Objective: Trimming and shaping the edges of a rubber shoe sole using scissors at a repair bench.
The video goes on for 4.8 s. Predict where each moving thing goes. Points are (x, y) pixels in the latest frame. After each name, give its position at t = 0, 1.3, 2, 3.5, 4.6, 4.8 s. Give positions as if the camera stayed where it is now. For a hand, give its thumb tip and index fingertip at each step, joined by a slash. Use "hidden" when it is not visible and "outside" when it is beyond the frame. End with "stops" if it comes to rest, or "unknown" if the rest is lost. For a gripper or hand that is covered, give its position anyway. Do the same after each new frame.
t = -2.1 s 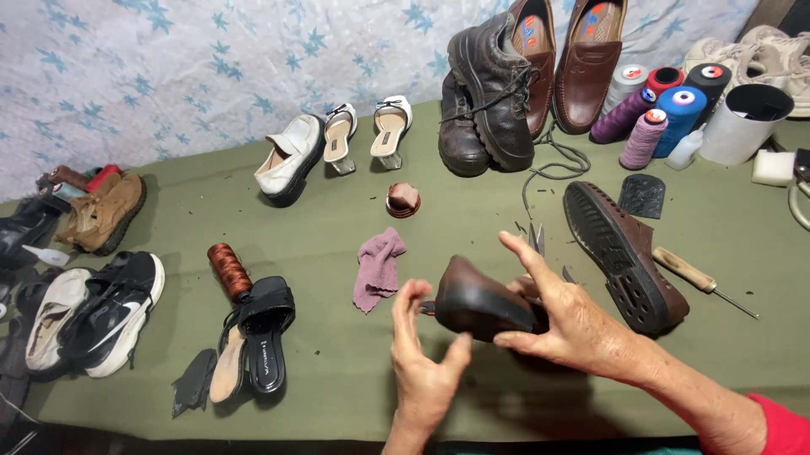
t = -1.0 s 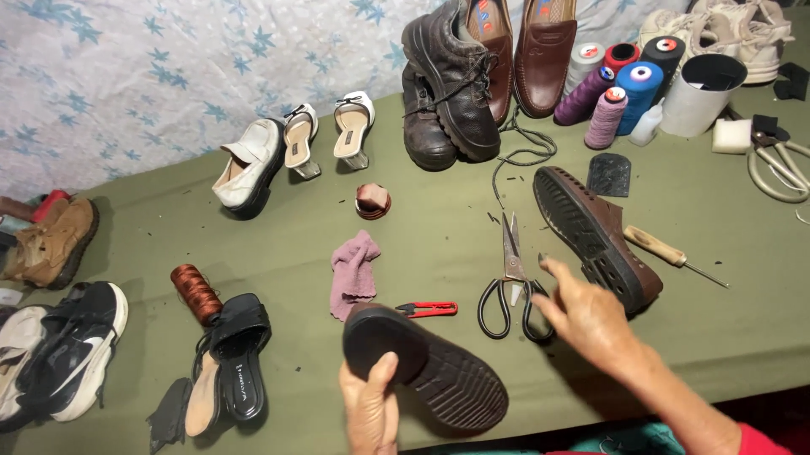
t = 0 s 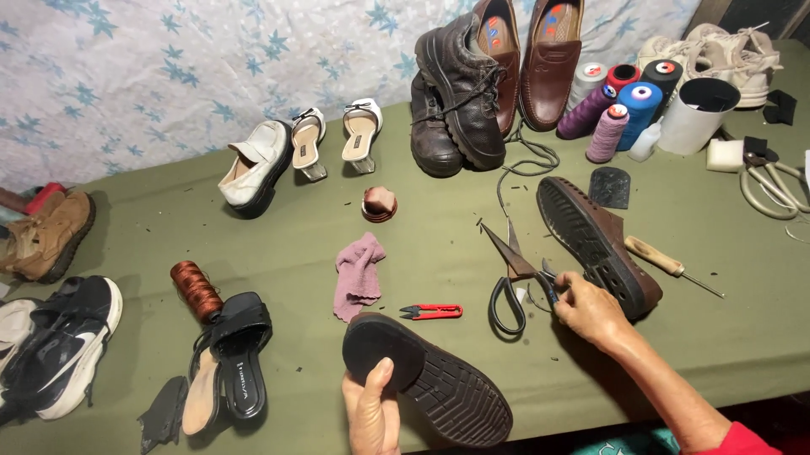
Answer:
brown perforated shoe with black rubber sole: (428, 378) (461, 377) (494, 348) (492, 351) stops
large metal scissors with black handles: (520, 276) (570, 275) (680, 345) (646, 343) (631, 341) (628, 338)
left hand: (387, 361)/(370, 339) (420, 351)/(408, 330) (461, 358)/(463, 311) (462, 349)/(442, 315) stops
right hand: (561, 306)/(558, 282) (546, 335)/(541, 331) (596, 438)/(598, 386) (571, 410)/(582, 368) (569, 402)/(580, 374) (560, 404)/(579, 369)

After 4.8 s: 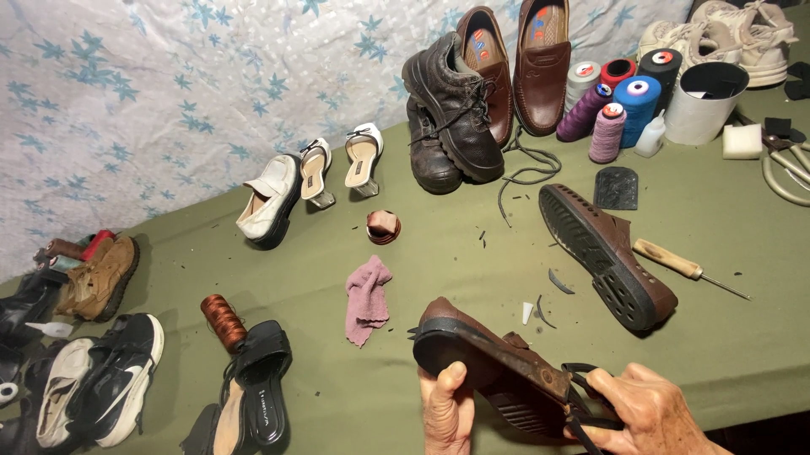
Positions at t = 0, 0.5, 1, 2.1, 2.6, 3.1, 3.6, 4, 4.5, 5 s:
brown perforated shoe with black rubber sole: (491, 368) (500, 371) (513, 373) (515, 378) (515, 379) (514, 378) (514, 378) (514, 378) (518, 382) (508, 324)
large metal scissors with black handles: (548, 378) (563, 380) (575, 370) (572, 376) (570, 381) (586, 371) (569, 369) (566, 369) (579, 352) (541, 287)
left hand: (462, 367)/(442, 330) (469, 368)/(451, 320) (476, 349)/(460, 321) (477, 350)/(472, 324) (476, 352)/(468, 324) (475, 356)/(460, 322) (481, 351)/(470, 323) (479, 346)/(468, 318) (477, 349)/(467, 320) (467, 276)/(457, 257)
right hand: (569, 421)/(587, 383) (584, 432)/(592, 376) (597, 428)/(604, 378) (604, 439)/(614, 386) (593, 442)/(611, 397) (604, 430)/(614, 389) (596, 435)/(607, 380) (587, 428)/(608, 388) (595, 413)/(607, 384) (556, 340)/(572, 308)

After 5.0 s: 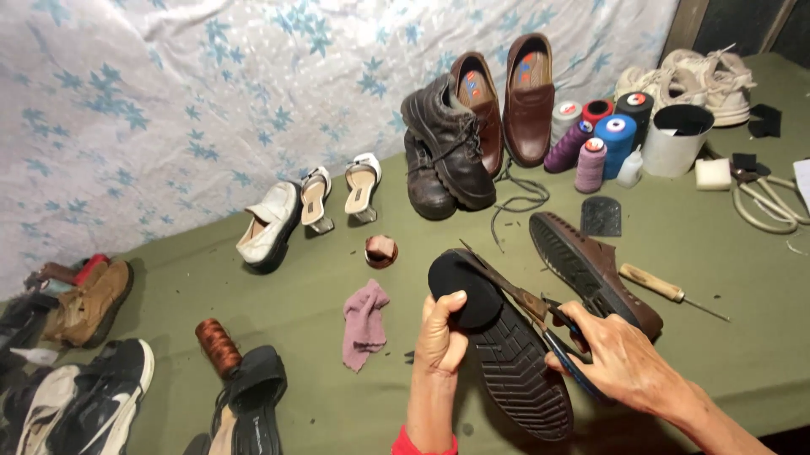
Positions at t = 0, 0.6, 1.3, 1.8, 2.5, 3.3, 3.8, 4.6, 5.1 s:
brown perforated shoe with black rubber sole: (501, 344) (506, 319) (513, 333) (510, 335) (515, 340) (488, 373) (485, 381) (514, 360) (539, 360)
large metal scissors with black handles: (532, 307) (573, 279) (570, 295) (564, 303) (566, 313) (523, 293) (490, 301) (445, 304) (445, 304)
left hand: (461, 297)/(451, 279) (471, 285)/(460, 264) (477, 296)/(470, 274) (478, 296)/(472, 269) (481, 300)/(474, 275) (462, 338)/(454, 312) (459, 353)/(442, 319) (456, 337)/(454, 325) (407, 354)/(464, 327)
right hand: (547, 359)/(561, 328) (543, 362)/(567, 312) (545, 371)/(586, 338) (548, 375)/(580, 339) (547, 381)/(577, 359) (534, 329)/(569, 324) (530, 301)/(543, 288) (459, 335)/(454, 295) (484, 343)/(458, 300)

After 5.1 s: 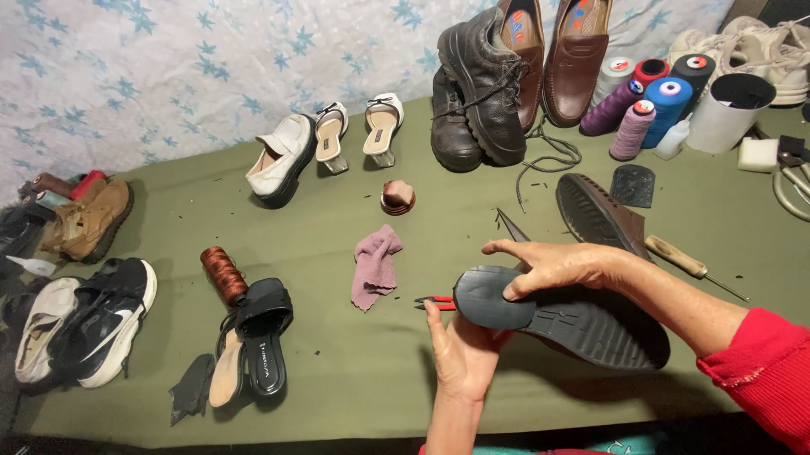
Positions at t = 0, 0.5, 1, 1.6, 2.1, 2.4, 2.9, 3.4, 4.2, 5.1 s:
brown perforated shoe with black rubber sole: (562, 317) (579, 349) (552, 348) (542, 322) (448, 269) (471, 274) (483, 281) (483, 282) (484, 292) (492, 284)
left hand: (427, 299)/(485, 279) (441, 337)/(493, 325) (465, 390)/(484, 358) (491, 377)/(495, 343) (435, 346)/(446, 317) (437, 362)/(469, 329) (443, 369)/(490, 322) (442, 367)/(496, 338) (436, 381)/(498, 348) (469, 373)/(493, 333)
right hand: (510, 296)/(482, 253) (520, 352)/(468, 294) (516, 383)/(454, 312) (486, 329)/(467, 295) (542, 324)/(531, 336) (539, 326)/(546, 354) (535, 334)/(536, 360) (540, 367)/(538, 382) (567, 354)/(521, 344) (562, 338)/(550, 316)

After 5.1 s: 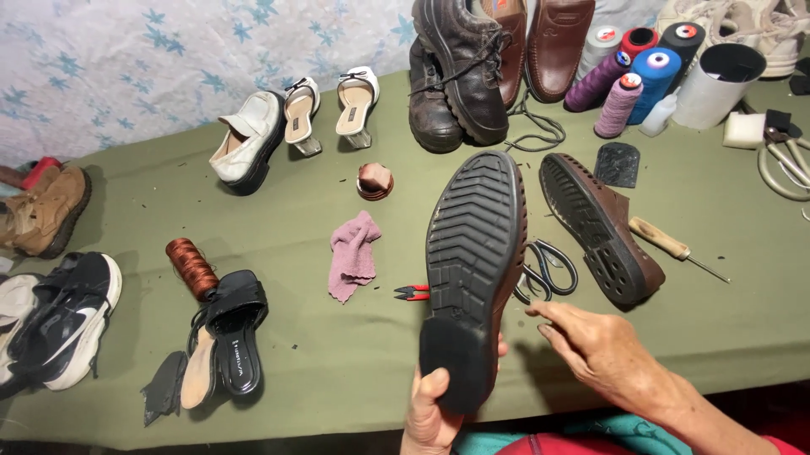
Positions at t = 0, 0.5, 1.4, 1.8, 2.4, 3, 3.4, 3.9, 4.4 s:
brown perforated shoe with black rubber sole: (472, 278) (458, 268) (449, 260) (454, 266) (452, 267) (461, 173) (468, 202) (442, 244) (468, 259)
large metal scissors with black handles: (538, 262) (538, 262) (538, 262) (538, 262) (538, 262) (522, 245) (520, 245) (536, 253) (638, 267)
left hand: (448, 373)/(474, 327) (481, 336)/(472, 320) (478, 346)/(462, 322) (468, 327)/(466, 305) (460, 324)/(454, 301) (452, 247)/(447, 215) (458, 289)/(446, 257) (439, 330)/(418, 309) (434, 349)/(432, 311)
right hand: (544, 330)/(532, 309) (496, 368)/(495, 328) (492, 369)/(485, 337) (483, 351)/(475, 319) (541, 291)/(539, 276) (550, 274)/(553, 260) (549, 279)/(536, 242) (552, 269)/(550, 276) (607, 346)/(596, 337)

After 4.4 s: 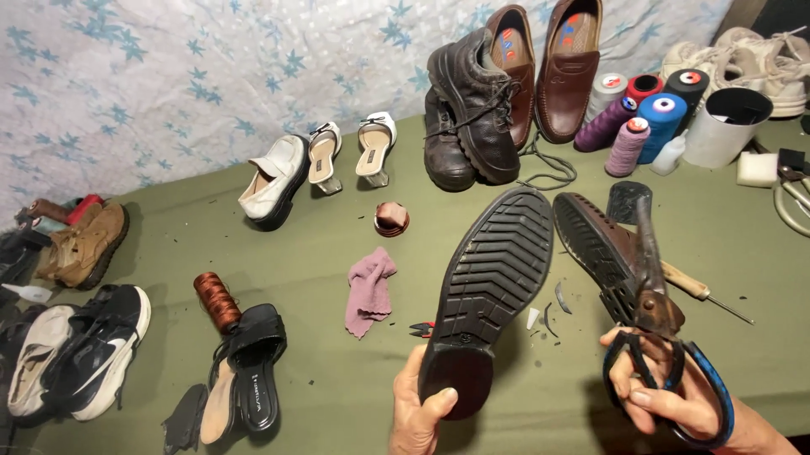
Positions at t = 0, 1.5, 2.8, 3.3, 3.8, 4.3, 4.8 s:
brown perforated shoe with black rubber sole: (487, 300) (541, 306) (539, 306) (554, 314) (537, 303) (535, 302) (566, 320)
large metal scissors with black handles: (656, 316) (592, 402) (583, 397) (587, 395) (601, 395) (611, 407) (599, 409)
left hand: (455, 391)/(453, 350) (486, 399)/(495, 355) (484, 394)/(494, 348) (485, 397)/(493, 351) (486, 391)/(491, 342) (488, 394)/(491, 344) (499, 408)/(501, 363)
right hand: (631, 392)/(620, 382) outside/(597, 375) (592, 454)/(588, 378) (598, 453)/(593, 364) (610, 453)/(615, 366) outside/(621, 384) outside/(604, 383)

